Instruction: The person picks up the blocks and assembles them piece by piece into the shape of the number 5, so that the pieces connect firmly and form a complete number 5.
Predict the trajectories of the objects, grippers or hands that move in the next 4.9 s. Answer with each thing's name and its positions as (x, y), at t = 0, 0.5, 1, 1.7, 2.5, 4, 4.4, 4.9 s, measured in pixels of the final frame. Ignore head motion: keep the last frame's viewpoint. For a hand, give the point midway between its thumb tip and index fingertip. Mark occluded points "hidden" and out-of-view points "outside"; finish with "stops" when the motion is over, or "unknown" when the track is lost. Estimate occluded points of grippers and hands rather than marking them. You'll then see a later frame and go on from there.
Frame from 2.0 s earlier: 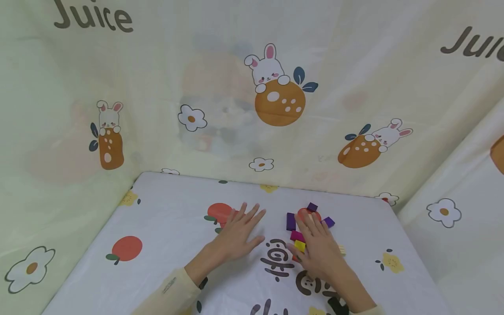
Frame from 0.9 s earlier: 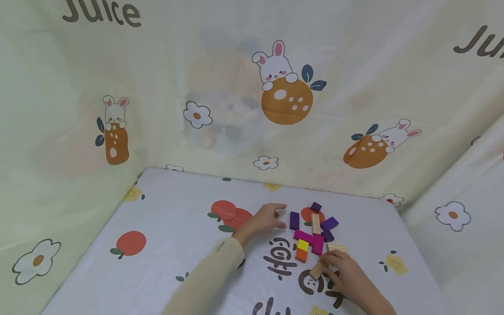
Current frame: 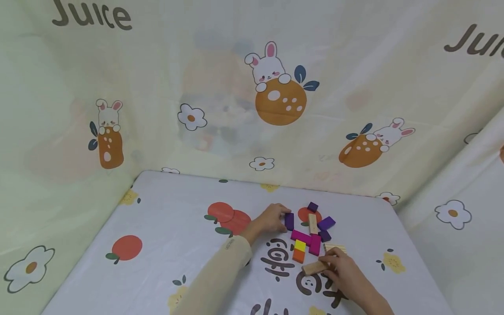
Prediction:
purple rectangular block: (289, 221) (276, 223) (248, 253) (245, 252) (251, 234) stops
plain wooden block: (315, 267) (315, 268) (294, 272) (268, 256) (266, 231) (268, 228) stops
left hand: (296, 218) (283, 220) (255, 251) (254, 249) (259, 232) (261, 221) (260, 223) (263, 216)
right hand: (326, 263) (328, 266) (309, 273) (281, 257) (282, 234) (282, 227) (283, 228) (300, 218)

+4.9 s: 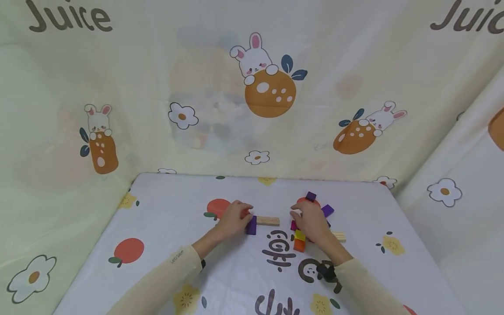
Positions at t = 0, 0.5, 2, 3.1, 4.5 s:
magenta rectangular block: (295, 225) (295, 225) (296, 218) (247, 254) (252, 254)
plain wooden block: (312, 213) (312, 212) (311, 207) (274, 253) (275, 255)
left hand: (261, 210) (288, 205) (297, 215) (250, 255) (260, 250)
right hand: (298, 209) (322, 212) (316, 210) (285, 253) (291, 254)

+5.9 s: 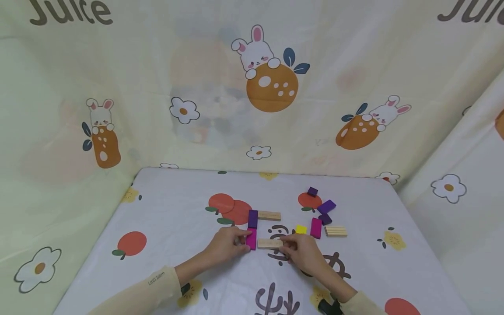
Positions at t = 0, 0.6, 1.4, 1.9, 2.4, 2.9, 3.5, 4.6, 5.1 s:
left hand: (259, 238) (259, 236) (260, 237) (261, 238) (261, 238) (260, 233) (260, 225) unknown
right hand: (286, 242) (284, 239) (284, 239) (285, 238) (285, 239) (286, 237) (306, 223) (308, 230) (307, 226)

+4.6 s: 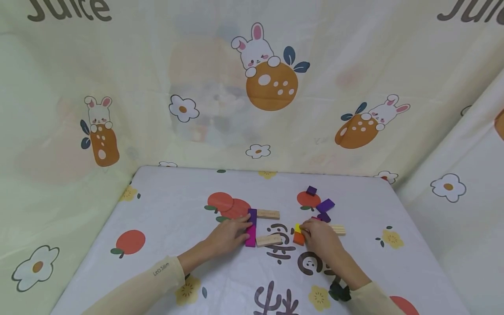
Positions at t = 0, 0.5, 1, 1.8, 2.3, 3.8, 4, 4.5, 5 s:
yellow square block: (298, 228) (297, 225) (295, 221) (282, 231) (282, 230) (284, 215) stops
right hand: (307, 229) (306, 224) (302, 221) (292, 222) (290, 231) (292, 215) (292, 215) (292, 215) (303, 221)

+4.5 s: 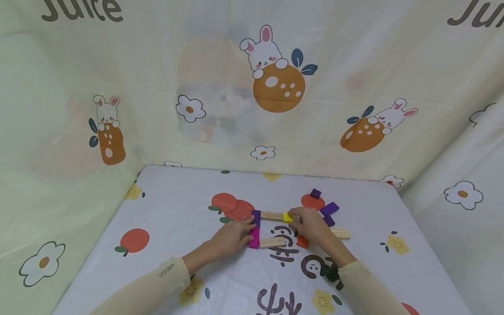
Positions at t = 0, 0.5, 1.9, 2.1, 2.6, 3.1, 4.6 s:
orange square block: (302, 242) (302, 242) (303, 240) (302, 240) (298, 238) (293, 239) (290, 241)
right hand: (296, 217) (307, 224) (308, 240) (307, 240) (303, 238) (299, 238) (301, 235)

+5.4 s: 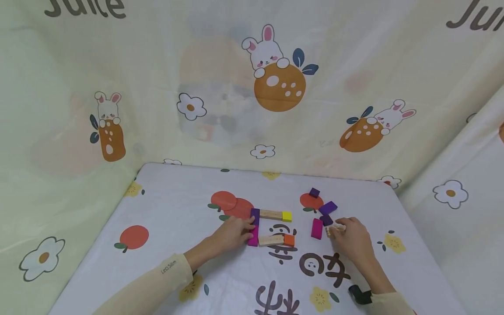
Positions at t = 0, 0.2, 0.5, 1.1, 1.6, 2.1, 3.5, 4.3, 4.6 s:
striped wooden block: (336, 230) (337, 231) (336, 231) (338, 229) (301, 255) (297, 257) (290, 258) stops
right hand: (339, 224) (342, 226) (340, 229) (342, 225) (305, 253) (302, 255) (296, 262) (290, 258) (291, 259)

